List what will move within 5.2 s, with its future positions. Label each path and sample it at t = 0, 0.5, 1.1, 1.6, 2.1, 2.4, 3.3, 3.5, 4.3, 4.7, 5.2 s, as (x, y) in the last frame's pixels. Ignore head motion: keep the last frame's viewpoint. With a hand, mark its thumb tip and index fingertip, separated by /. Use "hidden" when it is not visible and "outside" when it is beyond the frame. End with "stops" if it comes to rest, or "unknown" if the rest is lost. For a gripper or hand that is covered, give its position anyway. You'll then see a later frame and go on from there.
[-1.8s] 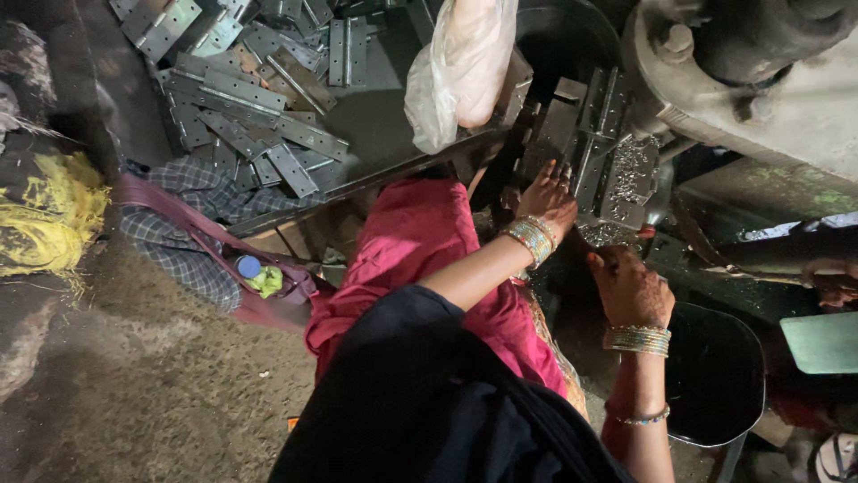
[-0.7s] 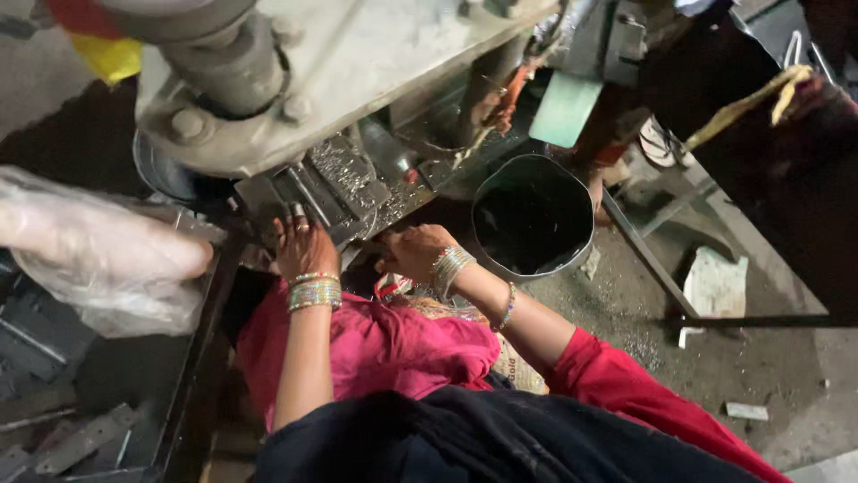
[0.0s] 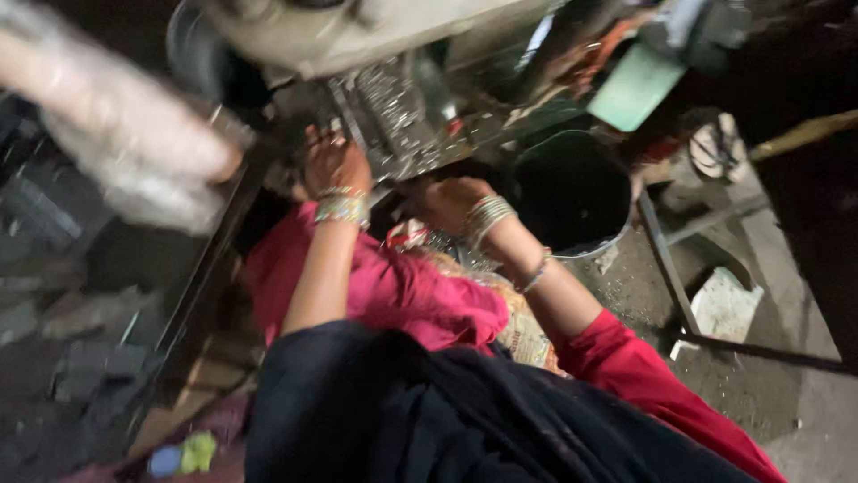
steel hinge: (347, 118) (350, 119) (342, 98) (343, 97) (336, 92) (335, 110) (348, 100) (350, 111) (355, 142) (358, 131) (348, 139)
metal pipe lever handle: (405, 192) (409, 188) (425, 204) (443, 230) (442, 233) (413, 204) (427, 178) (427, 181) (405, 188) (411, 187) (428, 222)
left hand: (352, 140)/(343, 130) (362, 152)/(348, 140) (352, 131)/(343, 122) (355, 135)/(350, 130) (341, 109)/(330, 100) (335, 122)/(330, 94) (375, 125)/(365, 106) (375, 147)/(373, 148) (379, 172)/(357, 148) (372, 172)/(361, 158) (357, 175)/(348, 161)
right hand: (421, 211)/(430, 202) (424, 216)/(434, 189) (442, 228)/(462, 218) (444, 240)/(454, 227) (447, 240)/(457, 223) (427, 219)/(440, 209) (423, 143)/(438, 130) (423, 150)/(438, 144) (407, 182)/(429, 180) (418, 191)/(438, 176) (432, 235)/(452, 226)

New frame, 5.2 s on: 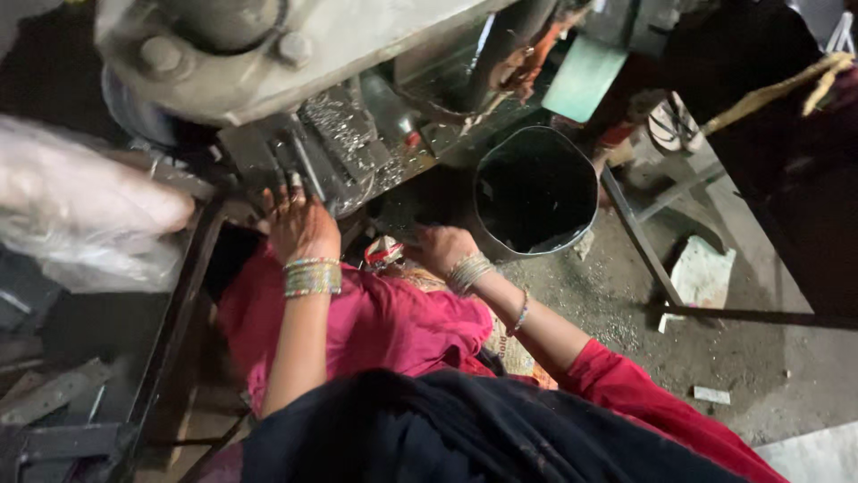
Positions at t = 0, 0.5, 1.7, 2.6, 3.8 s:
steel hinge: (303, 166) (304, 135) stops
metal pipe lever handle: (398, 237) (362, 198) stops
left hand: (318, 201)/(307, 189) (327, 174)/(318, 168) stops
right hand: (404, 250)/(423, 237) (373, 186)/(379, 171) (374, 186)/(383, 169) stops

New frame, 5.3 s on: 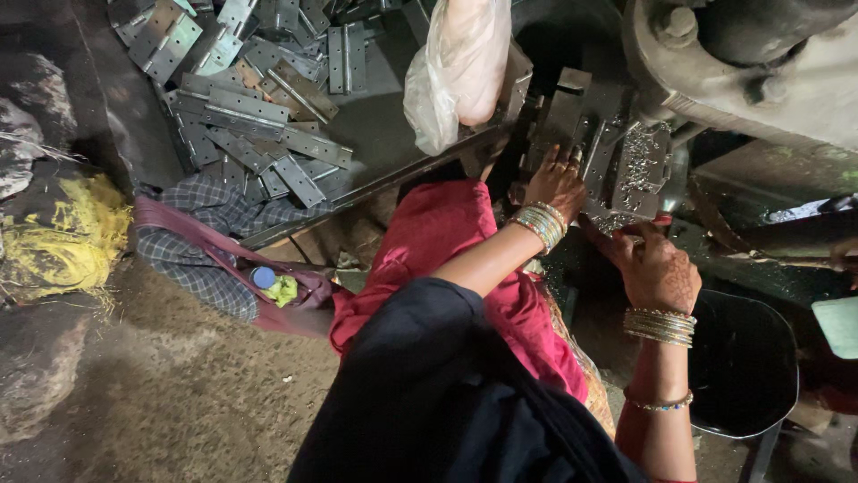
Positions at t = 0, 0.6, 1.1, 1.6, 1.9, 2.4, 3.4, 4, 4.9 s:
steel hinge: (593, 148) (595, 144) (594, 141) (597, 141) (594, 148) (592, 152) (588, 149) (592, 150) (582, 161)
metal pipe lever handle: (598, 237) (598, 238) (595, 235) (595, 237) (594, 238) (599, 244) (590, 259) (577, 275) (579, 299)
left hand: (586, 190)/(583, 174) (588, 179)/(583, 167) (589, 183)/(588, 166) (590, 174)/(588, 154) (582, 180)/(576, 167) (580, 175)/(581, 160) (577, 170)/(571, 160) (584, 167)/(585, 153) (573, 187)/(569, 166)
right hand: (617, 235)/(627, 232) (616, 238)/(633, 229) (615, 237)/(633, 230) (613, 239)/(630, 235) (613, 241)/(628, 237) (605, 251)/(625, 253) (584, 281)/(610, 283) (583, 300)/(600, 304) (569, 308)/(583, 309)

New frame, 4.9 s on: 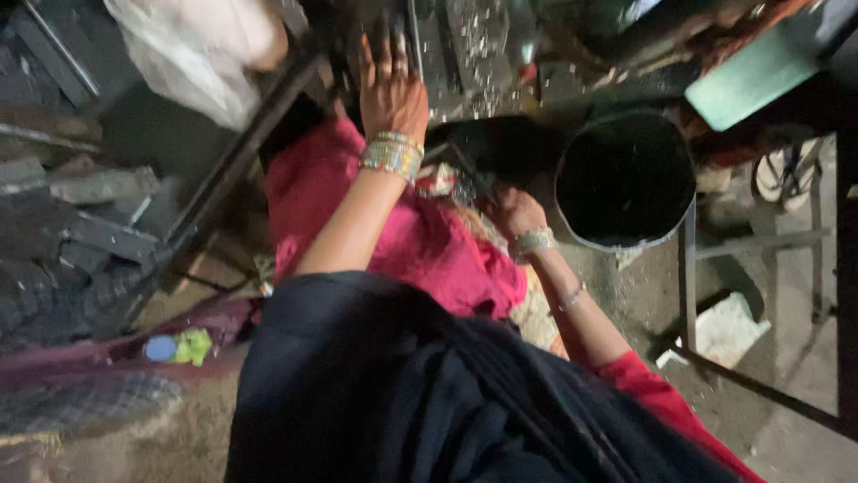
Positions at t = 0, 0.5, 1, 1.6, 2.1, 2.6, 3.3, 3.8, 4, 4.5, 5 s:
steel hinge: (413, 38) (414, 6) outside outside outside outside outside outside outside outside (417, 19)
steel hinge: (56, 51) (56, 51) (46, 43) (33, 33) (31, 14) stops
metal pipe lever handle: (480, 185) (477, 173) (480, 173) (475, 125) (490, 124) (478, 116) (476, 114) (475, 111) (473, 112) (471, 120) (472, 125)
left hand: (419, 72)/(405, 50) (412, 16)/(406, 8) outside (122, 84)/(85, 67) (97, 32)/(95, 41) (202, 85)/(184, 77) (195, 66)/(162, 34) (228, 125)/(208, 108) (274, 149)/(212, 119) (199, 137)/(197, 132) (438, 105)/(428, 86)
right hand: (475, 198)/(488, 191) (478, 198)/(494, 192) (483, 190)/(497, 183) (497, 96)/(518, 100) (513, 92)/(532, 103) (498, 84)/(522, 87) (495, 82)/(514, 82) (488, 85)/(510, 81) (491, 88)/(508, 77) (487, 95)/(509, 89) (486, 111)/(504, 112)

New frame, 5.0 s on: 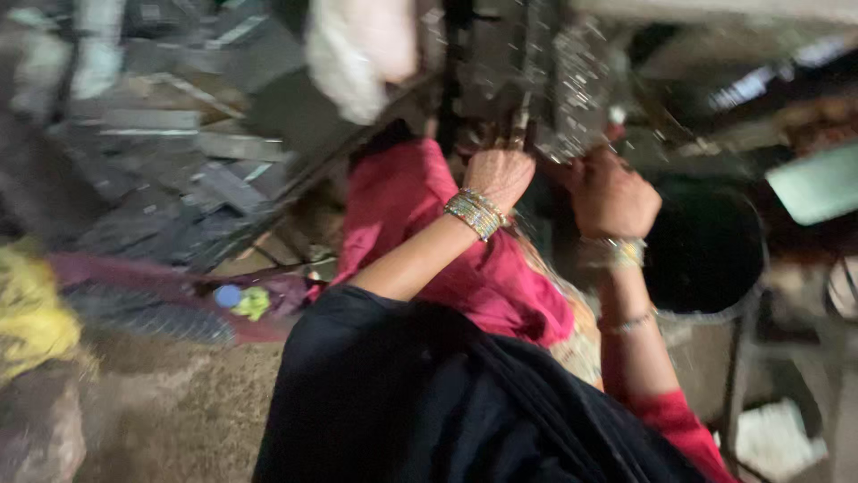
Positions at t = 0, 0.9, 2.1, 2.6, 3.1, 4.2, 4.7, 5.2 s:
steel hinge: (528, 74) (520, 97) (525, 56) (528, 106) (540, 64) (527, 84) (522, 108) (521, 107)
metal pipe lever handle: (558, 172) (542, 213) (542, 225) (564, 187) (570, 186) (554, 180) (544, 217) (544, 213)
left hand: (529, 149)/(523, 131) (509, 135)/(505, 119) (527, 66)/(522, 36) (519, 163)/(517, 129) (563, 107)/(558, 91) (518, 121)/(514, 107) (513, 150)/(504, 130) (517, 146)/(509, 123)
right hand: (575, 162)/(590, 166) (543, 233)/(562, 231) (546, 243)/(552, 236) (581, 151)/(603, 151) (586, 158)/(603, 159) (557, 181)/(577, 180) (543, 236)/(567, 236) (547, 231)/(565, 230)

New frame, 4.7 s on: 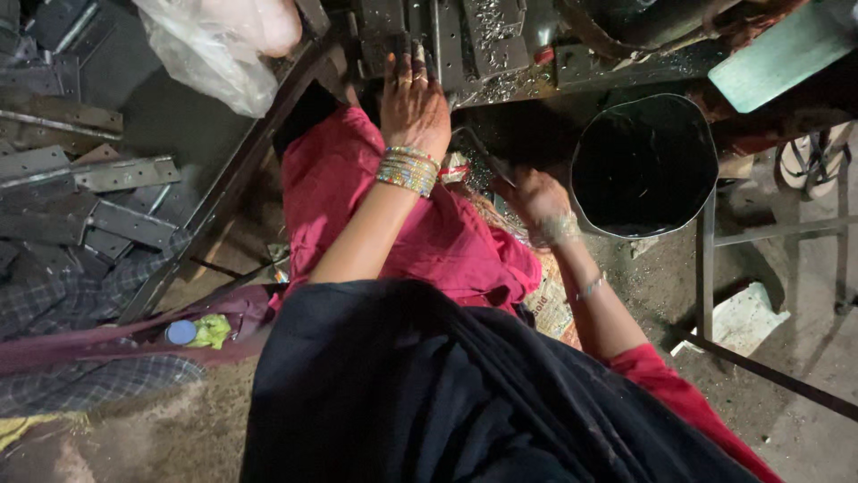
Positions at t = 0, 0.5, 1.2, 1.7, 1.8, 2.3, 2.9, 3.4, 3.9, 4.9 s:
steel hinge: (437, 43) (436, 43) (423, 47) (426, 43) (429, 41) (429, 36) (431, 27) (438, 26) (434, 27) (429, 26)
metal pipe lever handle: (489, 160) (488, 156) (464, 156) (474, 138) (474, 126) (476, 124) (480, 124) (501, 130) (557, 151) (498, 126)
left hand: (439, 94)/(424, 73) (442, 89)/(428, 64) (427, 98)/(416, 80) (429, 93)/(418, 79) (427, 91)/(419, 76) (430, 79)/(426, 50) (438, 76)/(431, 46) (442, 70)/(434, 44) (438, 72)/(430, 49) (431, 67)/(424, 41)
right hand: (491, 181)/(517, 174) (494, 175)/(513, 168) (468, 169)/(484, 158) (477, 172)/(482, 150) (480, 139)/(506, 138) (483, 134)/(509, 126) (499, 122)/(517, 123) (540, 116)/(545, 113) (724, 227)/(706, 213) (526, 111)/(534, 113)

